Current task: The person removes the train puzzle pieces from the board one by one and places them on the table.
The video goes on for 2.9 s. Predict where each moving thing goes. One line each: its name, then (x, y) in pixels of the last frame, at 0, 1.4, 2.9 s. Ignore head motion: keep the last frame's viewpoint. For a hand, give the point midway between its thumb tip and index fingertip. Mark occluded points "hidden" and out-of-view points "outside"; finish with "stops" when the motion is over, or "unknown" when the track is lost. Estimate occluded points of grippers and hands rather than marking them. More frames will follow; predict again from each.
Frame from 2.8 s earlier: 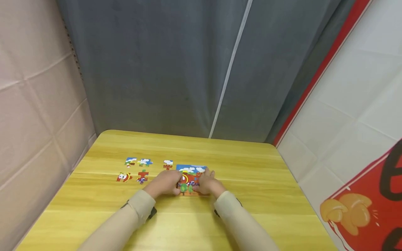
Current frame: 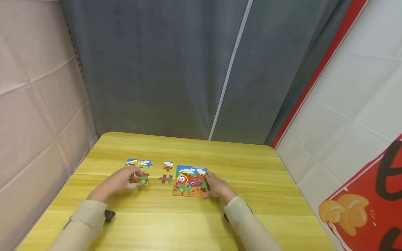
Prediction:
corner puzzle piece with green tree: (142, 180) (116, 193) (117, 197)
left hand: (139, 182) (111, 196) (146, 182)

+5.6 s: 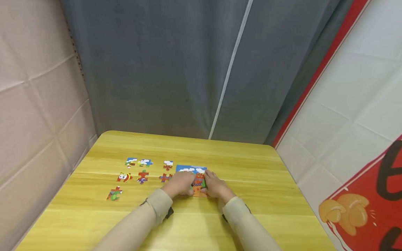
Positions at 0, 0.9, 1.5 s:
orange puzzle piece with cactus: (194, 190) (192, 188) (180, 186)
left hand: (190, 191) (188, 187) (178, 187)

